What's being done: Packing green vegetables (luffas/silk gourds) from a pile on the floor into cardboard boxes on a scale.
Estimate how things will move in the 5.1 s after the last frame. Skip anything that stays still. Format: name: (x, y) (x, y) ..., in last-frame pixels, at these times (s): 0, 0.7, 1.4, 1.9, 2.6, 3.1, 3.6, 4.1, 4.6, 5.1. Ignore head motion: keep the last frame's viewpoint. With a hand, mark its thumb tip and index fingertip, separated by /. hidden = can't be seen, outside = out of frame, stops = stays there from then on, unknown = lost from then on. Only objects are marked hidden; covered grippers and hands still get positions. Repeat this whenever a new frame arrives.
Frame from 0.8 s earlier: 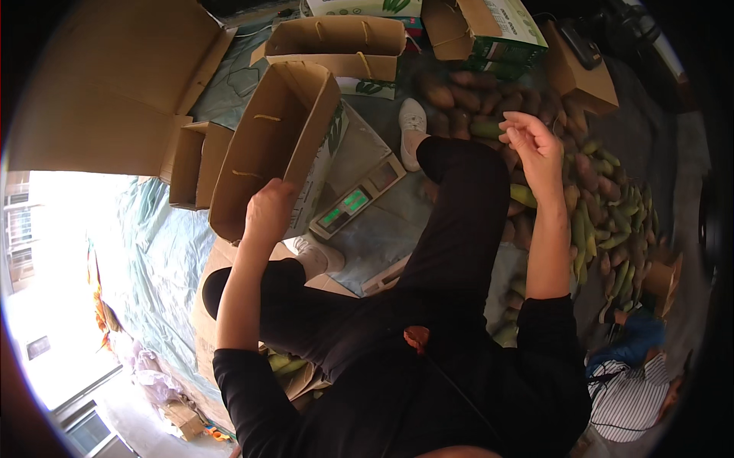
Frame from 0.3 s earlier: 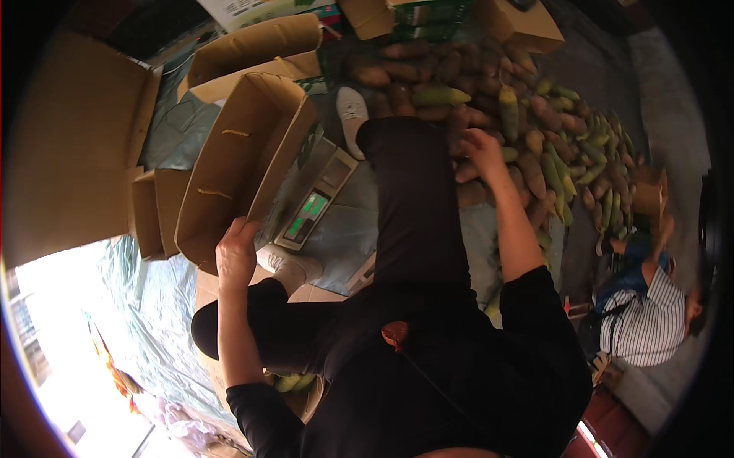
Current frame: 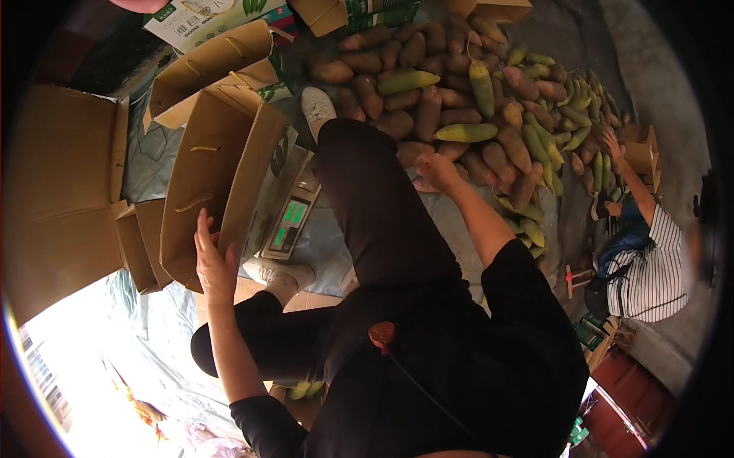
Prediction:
open cardboard box with yellow rope handles: (220, 183) (220, 186) (218, 185) (219, 186) (221, 189) (226, 184) (230, 179) (221, 183) (217, 189) (216, 202)
slender green vegetable: (466, 133) (463, 131) (369, 48) (205, 201) (236, 197) stops
plump green vegetable: (407, 81) (407, 81) (407, 81) (407, 81) (407, 81) (407, 81) (403, 77) (388, 74) (284, 22) (199, 176)
left hand: (228, 244)/(216, 221) (226, 249)/(221, 236) (229, 248)/(228, 234) (231, 247)/(233, 235) (230, 253)/(227, 239) (234, 247)/(225, 225) (242, 244)/(232, 224) (241, 248)/(231, 224) (234, 245)/(234, 228) (235, 253)/(239, 235)
right hand: (420, 173)/(419, 164) (462, 141)/(454, 126) (382, 56)/(378, 27) (227, 190)/(212, 182) (338, 61)/(335, 44) (417, 126)/(417, 116) (398, 87)/(390, 77) (410, 86)/(404, 66) (323, 13)/outside (224, 182)/(203, 157)

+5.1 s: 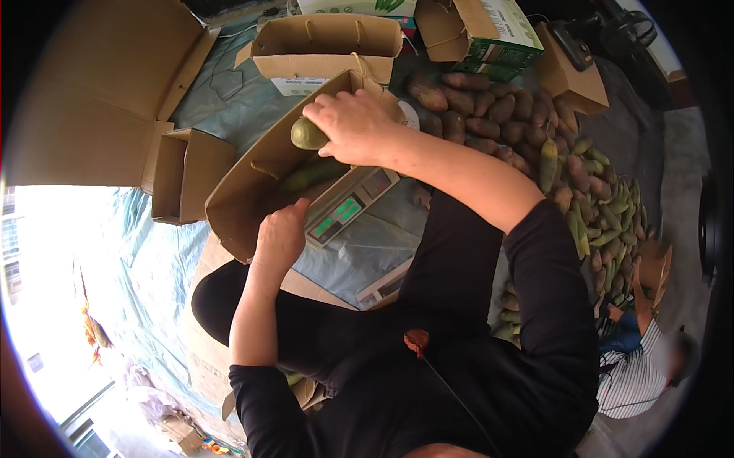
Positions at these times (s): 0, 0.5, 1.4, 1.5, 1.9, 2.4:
open cardboard box with yellow rope handles: (296, 166) (300, 162) (306, 160) (307, 160) (313, 163) (314, 159)
plump green vegetable: (314, 131) hidden hidden hidden (338, 146) (338, 146)
left hand: (293, 223)/(304, 207) (299, 220)/(305, 202) (291, 212)/(283, 188) (295, 211)/(284, 186) (295, 213)/(283, 187) (309, 229)/(301, 196)
right hand: (323, 150)/(313, 116) (316, 150)/(314, 130) (515, 223)/(517, 218) (525, 229)/(530, 221) (529, 236)/(533, 219) (527, 243)/(536, 221)

